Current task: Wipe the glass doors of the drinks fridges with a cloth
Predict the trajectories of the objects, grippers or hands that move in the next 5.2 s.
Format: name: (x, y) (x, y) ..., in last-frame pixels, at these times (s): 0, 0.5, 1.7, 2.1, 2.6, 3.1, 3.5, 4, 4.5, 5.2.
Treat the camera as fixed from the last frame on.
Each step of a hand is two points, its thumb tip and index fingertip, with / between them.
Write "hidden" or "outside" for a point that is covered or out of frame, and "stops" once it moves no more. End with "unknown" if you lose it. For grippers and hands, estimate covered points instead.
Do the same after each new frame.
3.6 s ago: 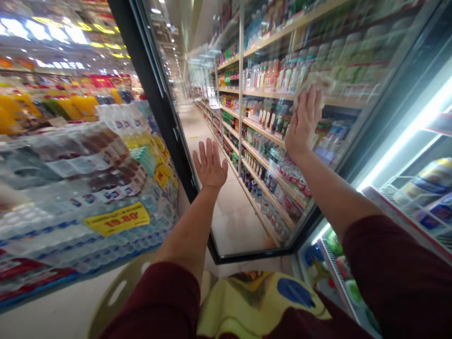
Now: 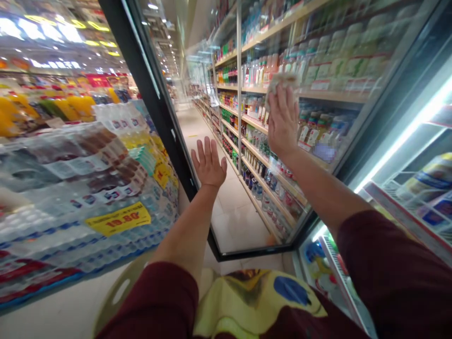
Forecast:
small beige cloth: (282, 87) (302, 98) (335, 155) (323, 162) (313, 115) (253, 129) (212, 176) (208, 174) (247, 177) (240, 170)
left hand: (225, 157)/(213, 141) (225, 157)/(212, 141) (227, 157)/(210, 141) (227, 158)/(210, 141) (227, 159)/(210, 142) (212, 177)/(202, 156) (202, 186)/(194, 171) (208, 187)/(198, 166) (220, 175)/(204, 159) (219, 173)/(204, 158)
right hand: (270, 124)/(264, 104) (287, 129)/(285, 110) (318, 162)/(328, 149) (310, 167)/(317, 152) (296, 139)/(295, 121) (258, 150)/(244, 138) (223, 182)/(209, 176) (223, 182)/(207, 178) (258, 188)/(245, 183) (246, 185)/(235, 176)

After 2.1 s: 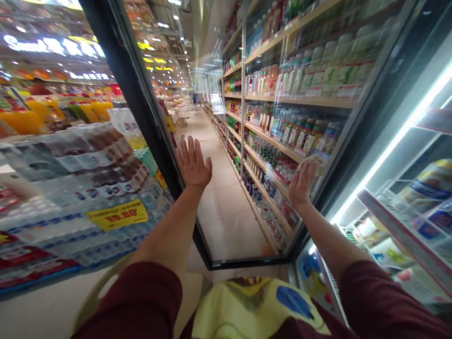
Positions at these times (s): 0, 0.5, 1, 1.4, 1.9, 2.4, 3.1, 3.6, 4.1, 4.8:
small beige cloth: (311, 167) (294, 118) (236, 130) (195, 174) (191, 172) (232, 177) (225, 170) (224, 191) (232, 196) (266, 177)
left hand: (211, 157)/(197, 141) (210, 158)/(197, 141) (194, 175)/(183, 153) (184, 183)/(175, 167) (186, 183)/(174, 161) (204, 174)/(191, 158) stops
right hand: (297, 171)/(305, 156) (279, 141)/(277, 123) (241, 151)/(227, 138) (206, 181)/(192, 174) (205, 180)/(191, 176) (243, 190)/(229, 184) (230, 185)/(218, 176) (236, 199)/(222, 194) (244, 202)/(230, 199) (266, 192)/(255, 183)

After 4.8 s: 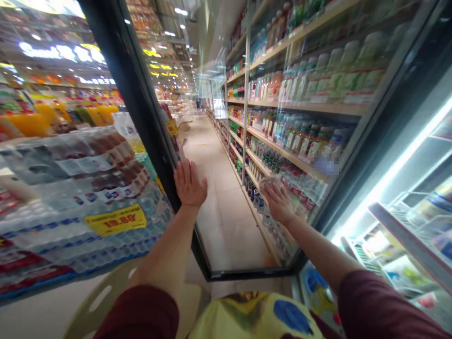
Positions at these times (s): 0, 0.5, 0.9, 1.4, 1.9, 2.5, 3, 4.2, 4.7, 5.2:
small beige cloth: (270, 186) (310, 185) (285, 193) (261, 188) (309, 195) (305, 153) (289, 76) (182, 113) (175, 101) (172, 147)
left hand: (205, 179)/(193, 163) (205, 179)/(192, 163) (205, 179)/(192, 163) (205, 179)/(192, 163) (205, 179)/(192, 163) (205, 179)/(192, 163) (205, 178)/(193, 162) (204, 179)/(193, 163) (204, 178)/(191, 165) (216, 208)/(208, 194)
right hand: (270, 201)/(259, 192) (296, 195)/(301, 181) (278, 209)/(272, 196) (261, 206)/(249, 196) (297, 200)/(307, 187) (289, 164)/(295, 147) (266, 108)/(270, 83) (197, 138)/(175, 126) (191, 137)/(169, 124) (189, 173)/(172, 165)

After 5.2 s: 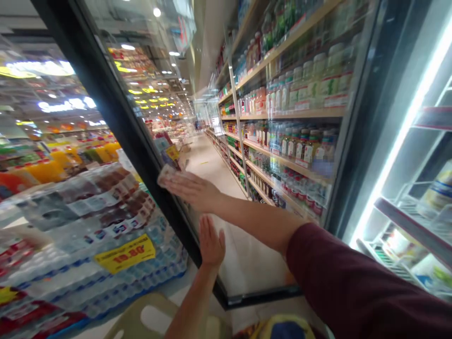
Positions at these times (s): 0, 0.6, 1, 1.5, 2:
small beige cloth: (168, 177) (211, 230) (234, 217) (253, 240) (238, 193)
black-framed glass fridge door: (249, 153) (245, 154) (237, 153) (231, 157) (229, 157)
left hand: (220, 228)/(209, 216) (203, 239)/(199, 227) (209, 213)/(197, 198) (210, 215)/(198, 201) (210, 216)/(198, 202)
right hand: (187, 198)/(170, 193) (219, 232)/(209, 230) (246, 229)/(231, 226) (261, 246)/(248, 243) (243, 205)/(229, 195)

